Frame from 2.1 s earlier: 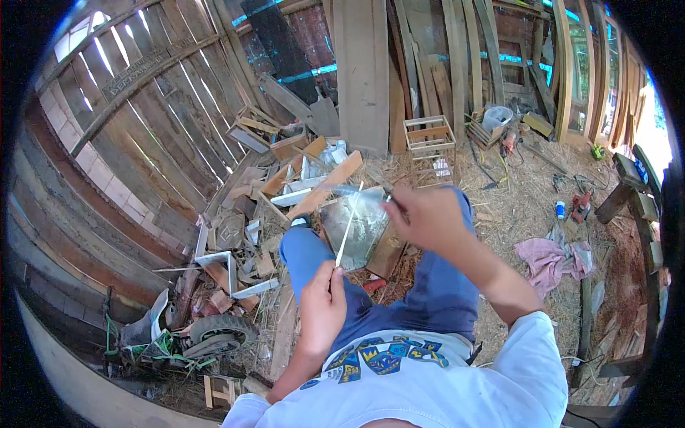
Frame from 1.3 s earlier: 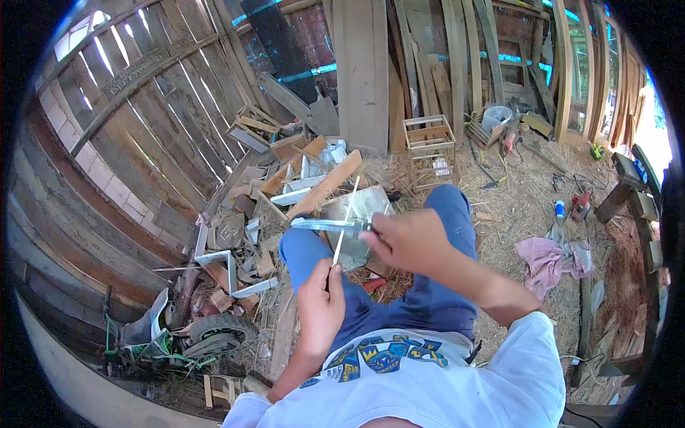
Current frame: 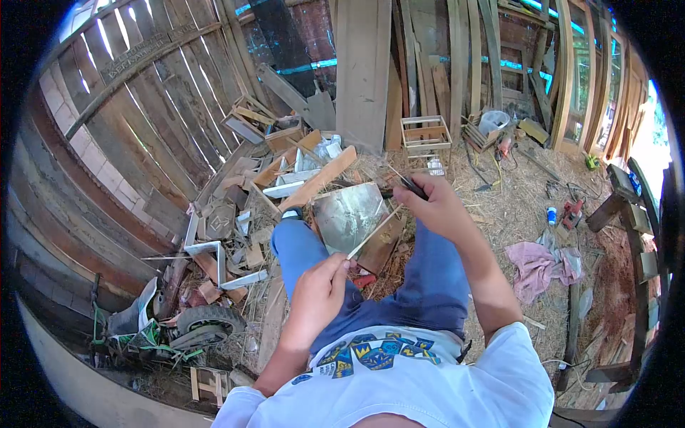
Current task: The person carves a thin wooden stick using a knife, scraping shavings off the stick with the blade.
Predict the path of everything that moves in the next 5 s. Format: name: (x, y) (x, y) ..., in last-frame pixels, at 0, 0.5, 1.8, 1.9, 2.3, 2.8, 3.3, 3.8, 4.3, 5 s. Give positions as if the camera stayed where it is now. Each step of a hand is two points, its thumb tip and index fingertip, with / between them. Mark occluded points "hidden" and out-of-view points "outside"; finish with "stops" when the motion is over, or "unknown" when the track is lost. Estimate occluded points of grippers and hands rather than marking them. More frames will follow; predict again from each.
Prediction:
thin wooden stick: (374, 232) (379, 229) (371, 234) (368, 232) (340, 209) (283, 217) (294, 183) (343, 165) (359, 167) (368, 173)
knife with black handle: (402, 179) (413, 161) (414, 162) (409, 165) (414, 175) (393, 195) (390, 203) (363, 215) (350, 235) (350, 237)
left hand: (345, 265)/(349, 263) (341, 262)/(345, 259) (336, 266)/(345, 270) (330, 267)/(336, 268) (285, 223)/(280, 211) (330, 221)/(347, 223) (325, 234)/(342, 244) (338, 246)/(350, 250) (342, 248)/(358, 262) (345, 257)/(359, 268)
right hand: (396, 190)/(403, 199) (407, 184)/(420, 194) (408, 189)/(405, 195) (405, 191)/(403, 199) (402, 202)/(400, 209) (372, 224)/(374, 232) (395, 211)/(387, 231) (382, 227)/(393, 225) (374, 243)/(384, 230) (371, 246)/(392, 240)

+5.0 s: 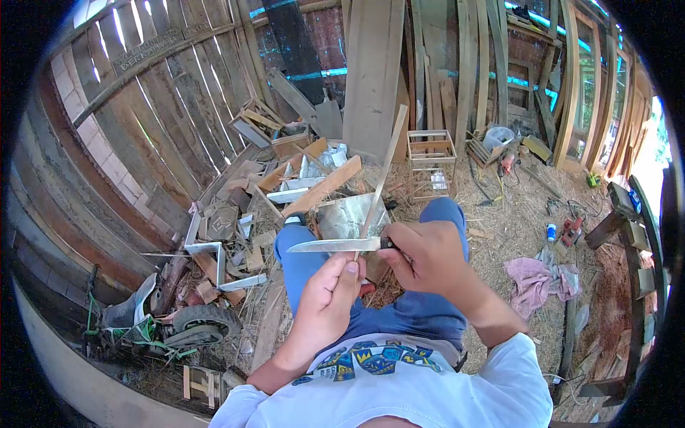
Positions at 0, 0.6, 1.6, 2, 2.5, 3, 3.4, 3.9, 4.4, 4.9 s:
thin wooden stick: (381, 183) (380, 222) (389, 198) (386, 196) (388, 202) (371, 233) (351, 221) (383, 198) (388, 211) (390, 200)
knife with black handle: (360, 244) (422, 168) (366, 252) (366, 253) (377, 240) (419, 178) (405, 206) (366, 252) (405, 198) (385, 229)
left hand: (354, 263)/(367, 274) (348, 289)/(356, 303) (359, 264)/(373, 273) (360, 265)/(373, 276) (358, 273)/(366, 288) (341, 290)/(347, 303) (334, 277)/(341, 286) (360, 266)/(370, 275) (364, 278)/(371, 289) (361, 265)/(372, 276)
right hand: (380, 253)/(400, 249) (433, 187)/(445, 193) (386, 261)/(408, 256) (382, 262)/(405, 255) (391, 251)/(417, 244) (426, 193)/(438, 197) (413, 216)/(423, 222) (382, 260)/(405, 256) (419, 209)/(434, 210) (405, 236)/(424, 237)

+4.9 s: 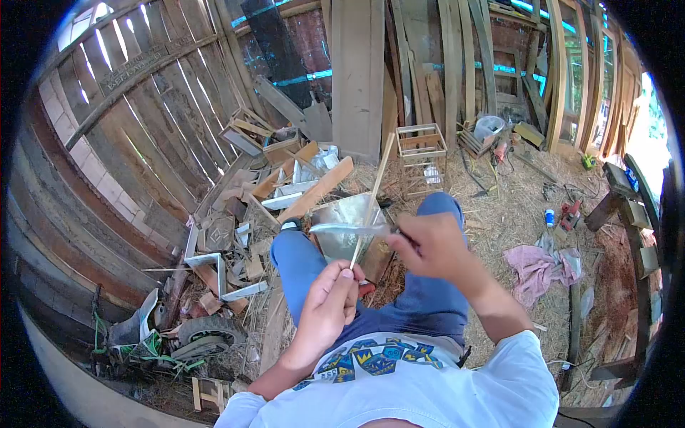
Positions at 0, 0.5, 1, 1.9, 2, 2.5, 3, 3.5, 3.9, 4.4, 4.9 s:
thin wooden stick: (372, 201) (373, 188) (372, 189) (368, 221) (355, 221) (360, 194) (372, 201) (365, 194) (373, 193) (369, 195) (352, 228)
knife with black handle: (370, 230) (354, 256) (351, 256) (419, 144) (427, 149) (351, 253) (364, 226) (370, 226) (353, 263) (355, 256) (385, 183)
left hand: (347, 268)/(360, 279) (347, 266)/(359, 272) (348, 273)/(359, 277) (342, 290)/(352, 301) (337, 288)/(346, 297) (341, 270)/(354, 276) (352, 284)/(363, 289) (346, 268)/(357, 278) (345, 266)/(355, 286) (342, 275)/(349, 292) (327, 292)/(332, 303)
right hand: (391, 236)/(411, 235) (371, 263)/(394, 255) (365, 260)/(391, 251) (425, 164)/(429, 169) (432, 157)/(434, 160) (364, 260)/(385, 254) (376, 235)/(392, 230) (387, 229)/(405, 231) (368, 270)/(394, 260) (370, 261)/(396, 249) (396, 190)/(415, 195)

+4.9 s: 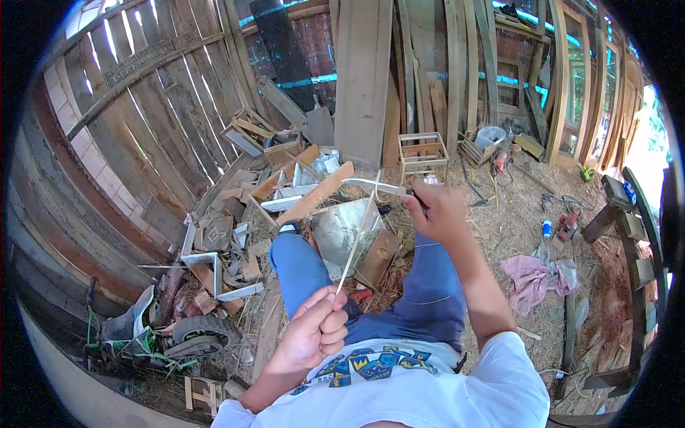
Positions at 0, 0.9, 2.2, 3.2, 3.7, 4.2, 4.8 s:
thin wooden stick: (360, 232) (366, 199) (354, 235) (379, 203) (378, 229) (369, 199) (377, 200)
knife with black handle: (392, 189) (354, 263) (407, 165) (360, 254) (422, 168) (358, 257) (362, 251)
left hand: (332, 296)/(337, 306) (344, 271)/(355, 284) (330, 299)/(338, 312) (350, 271)/(360, 291) (346, 293)/(354, 311) (345, 268)/(354, 281) (350, 271)/(359, 286)
right hand: (403, 197)/(420, 202) (367, 268)/(393, 261) (418, 176)/(429, 183) (375, 263)/(400, 258) (430, 185)/(440, 193) (374, 265)/(399, 261) (380, 259)/(395, 253)

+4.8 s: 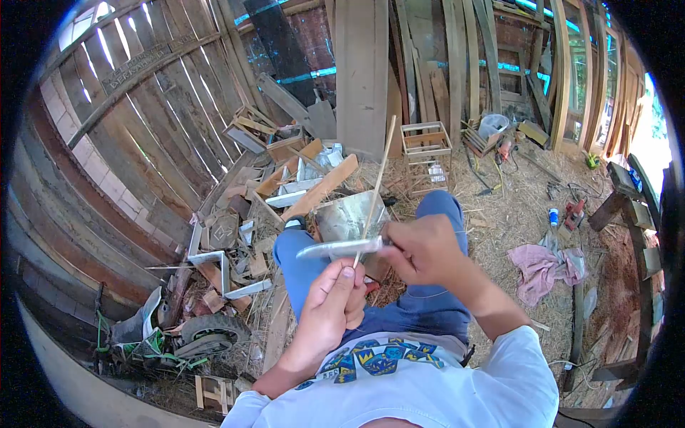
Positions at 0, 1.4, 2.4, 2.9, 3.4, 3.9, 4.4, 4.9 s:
thin wooden stick: (376, 193) (368, 202) (360, 196) (364, 202) (362, 206) (364, 215) (367, 226) (355, 212)
knife with black handle: (363, 245) (371, 217) (352, 248) (362, 232) (352, 242) (357, 230) (367, 214) (369, 231)
left hand: (350, 266)/(359, 282) (344, 268)/(353, 284) (342, 267)/(346, 278) (341, 269)/(345, 280) (344, 270)/(349, 282) (347, 275)/(349, 286) (350, 283)/(350, 291) (338, 272)/(347, 283)
right hand: (381, 253)/(397, 246) (388, 227)/(408, 226) (369, 252)/(396, 246) (377, 243)/(402, 240) (371, 250)/(393, 242) (374, 235)/(395, 231) (384, 210)/(399, 212) (383, 232)/(396, 235)

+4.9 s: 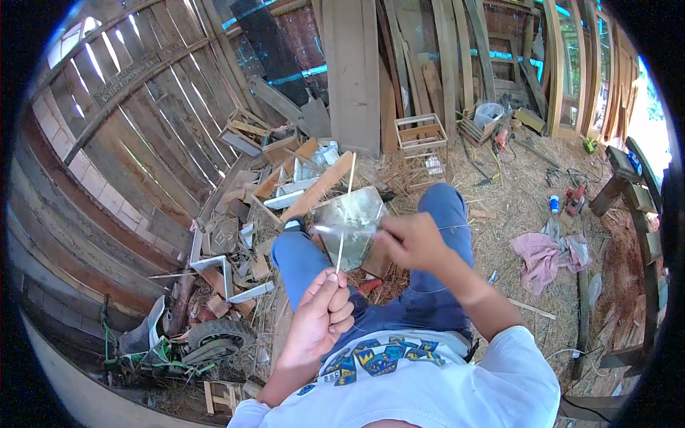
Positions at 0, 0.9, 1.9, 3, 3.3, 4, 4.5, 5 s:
thin wooden stick: (347, 212) (358, 224) (360, 212) (362, 210) (359, 230) (357, 215) (364, 213) (360, 227)
knife with black handle: (364, 230) (376, 198) (356, 239) (353, 255) (399, 180) (369, 222) (355, 257) (403, 180)
left hand: (333, 274)/(342, 284) (343, 286)/(350, 297) (342, 279)/(350, 290) (340, 280)/(349, 286) (339, 285)/(346, 294) (342, 274)/(350, 287) (343, 275)/(351, 290) (341, 285)/(349, 297)
right hand: (377, 230)/(391, 233) (393, 201)/(407, 203) (371, 246)/(391, 241) (366, 258)/(389, 252) (406, 190)/(422, 194) (384, 224)/(401, 229) (368, 260)/(391, 253) (413, 193)/(425, 200)

